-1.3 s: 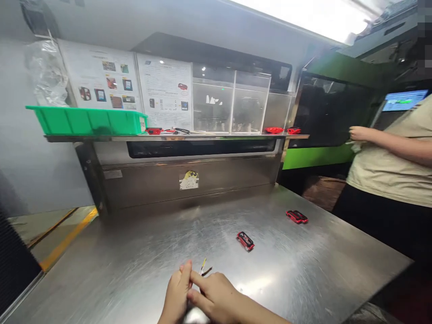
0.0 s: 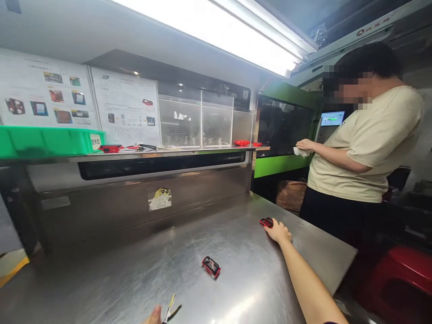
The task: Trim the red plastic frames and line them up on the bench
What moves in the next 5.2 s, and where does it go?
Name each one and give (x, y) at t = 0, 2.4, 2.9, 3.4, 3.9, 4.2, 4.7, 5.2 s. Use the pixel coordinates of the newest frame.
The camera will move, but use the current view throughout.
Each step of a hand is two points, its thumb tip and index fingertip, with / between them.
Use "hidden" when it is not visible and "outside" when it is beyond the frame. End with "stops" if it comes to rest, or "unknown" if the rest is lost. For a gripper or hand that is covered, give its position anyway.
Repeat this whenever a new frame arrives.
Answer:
red and black plastic frame: (266, 224) (149, 308) (136, 307) (137, 307) (137, 310) (137, 310) (136, 316) (140, 313)
red and black plastic frame: (269, 221) (217, 256) stops
right hand: (265, 225)/(270, 221) outside outside outside outside outside outside outside

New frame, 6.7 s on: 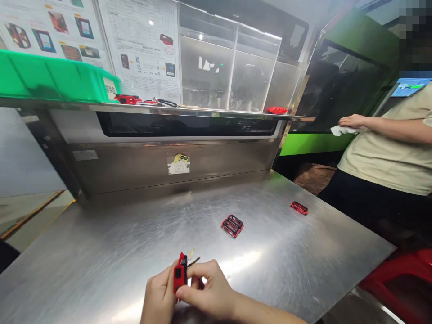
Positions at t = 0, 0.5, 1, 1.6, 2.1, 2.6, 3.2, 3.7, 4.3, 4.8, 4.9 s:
red and black plastic frame: (180, 274) (181, 275) (181, 273) (188, 260) (183, 267) (184, 269) (184, 269) (172, 284) (184, 268) (167, 266) (169, 269)
left hand: (184, 267)/(182, 291) (181, 263)/(176, 294) (181, 260)/(178, 295) (186, 267)/(191, 269) (175, 255)/(183, 267) (180, 254)/(183, 274) (179, 253)/(188, 265) (178, 257)/(186, 277) (179, 279)/(191, 254) (165, 248)/(177, 258) (171, 248)/(179, 264)
right hand: (176, 295)/(177, 295) (176, 301)/(175, 301) (178, 297)/(178, 302) (192, 253)/(190, 271) (191, 249)/(187, 258) (188, 254)/(189, 271) (188, 254)/(188, 272) (186, 268)/(187, 281) (190, 258)/(193, 269) (194, 269)/(188, 263) (192, 269)/(189, 266)

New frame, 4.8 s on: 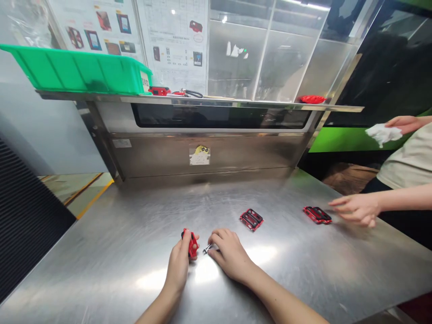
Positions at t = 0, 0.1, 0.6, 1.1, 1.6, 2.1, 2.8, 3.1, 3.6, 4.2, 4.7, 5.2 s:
red and black plastic frame: (191, 245) (193, 247) (195, 250) (193, 247) (199, 254) (199, 256) (200, 256) (199, 254) (199, 259) (198, 261) (200, 268) (200, 269)
yellow and black handled cutters: (210, 248) (209, 248) (206, 245) (211, 240) (208, 251) (207, 254) (208, 253) (212, 243) (213, 237) (207, 255) stops
left hand: (190, 229)/(198, 240) (195, 230)/(201, 245) (197, 230)/(204, 250) (192, 230)/(201, 254) (200, 234)/(207, 263) (204, 236)/(208, 265) (202, 235)/(208, 264) (200, 235)/(205, 264) (198, 237)/(204, 266) (200, 240)/(204, 272) (203, 242)/(203, 282) (204, 243)/(205, 283)
right hand: (213, 252)/(207, 245) (211, 251)/(208, 248) (207, 257)/(203, 238) (210, 250)/(210, 241) (203, 265)/(203, 256) (201, 268)/(201, 261) (203, 261)/(200, 265) (210, 244)/(209, 248) (211, 242)/(210, 238) (206, 254)/(200, 242) (210, 249)/(199, 249) (210, 246)/(200, 255)

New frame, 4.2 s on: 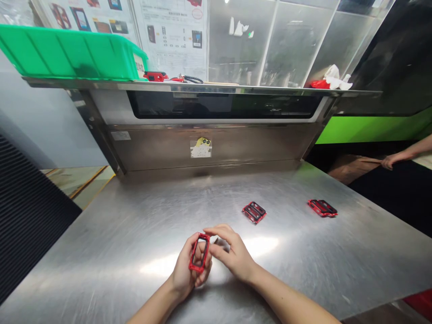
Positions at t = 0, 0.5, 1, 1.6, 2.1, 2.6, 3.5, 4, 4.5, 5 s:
red and black plastic frame: (199, 253) (201, 260) (202, 261) (202, 259) (204, 234) (204, 234) (208, 238) (208, 240) (185, 231) hidden
red and black plastic frame: (252, 215) (252, 215) (252, 215) (252, 215) (252, 215) (252, 215) (252, 215) (252, 215) (248, 211) (227, 218)
left hand: (201, 233)/(206, 264) (204, 235)/(205, 274) (205, 236)/(207, 275) (205, 234)/(208, 273) (196, 227)/(210, 238) (190, 230)/(201, 225) (198, 229)/(203, 248) (205, 238)/(202, 225) (187, 230)/(184, 230) (169, 228)/(170, 223)
right hand: (207, 247)/(201, 234) (211, 242)/(200, 242) (212, 240)/(202, 248) (211, 237)/(203, 245) (206, 247)/(204, 238) (212, 243)/(207, 237) (216, 227)/(216, 245) (214, 225)/(217, 244) (241, 214)/(240, 214) (229, 221)/(230, 226)

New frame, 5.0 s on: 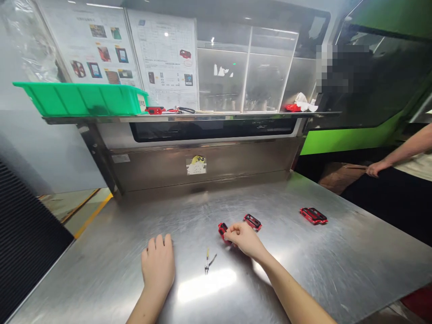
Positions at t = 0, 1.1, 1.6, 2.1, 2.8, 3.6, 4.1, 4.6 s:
red and black plastic frame: (224, 233) (206, 265) (201, 260) (206, 255) (207, 263) stops
left hand: (168, 247)/(169, 242) (202, 247)/(213, 252) (197, 243)/(207, 253) (202, 254)/(208, 243) (204, 255)/(207, 276) (208, 252)/(211, 286) (204, 253)/(204, 286) (202, 258)/(203, 282)
right hand: (226, 235)/(227, 241) (209, 268)/(212, 273) (208, 283)/(204, 278) (210, 261)/(213, 266) (210, 260)/(215, 273) (211, 246)/(217, 272) (210, 266)/(215, 271) (214, 270)/(217, 272)

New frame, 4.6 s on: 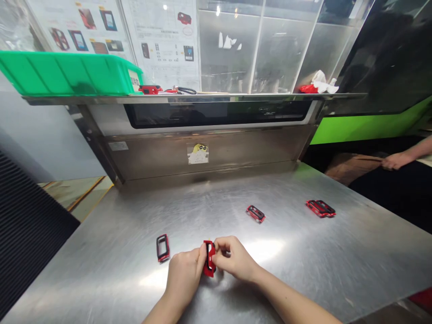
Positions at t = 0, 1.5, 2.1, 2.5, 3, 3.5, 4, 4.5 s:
red and black plastic frame: (209, 258) (210, 259) (208, 256) (205, 254) (206, 244) (209, 247) (203, 258) (204, 259)
left hand: (202, 249)/(204, 271) (204, 248)/(204, 274) (206, 240)/(205, 275) (206, 240)/(205, 271) (204, 249)/(210, 243) (207, 251)/(213, 242) (194, 247)/(208, 249) (195, 249)/(207, 251)
right hand: (215, 262)/(218, 264) (217, 262)/(220, 264) (215, 261)/(209, 264) (212, 267)/(208, 272) (209, 249)/(206, 257) (212, 259)/(210, 258) (212, 263)/(204, 241) (211, 267)/(206, 248)

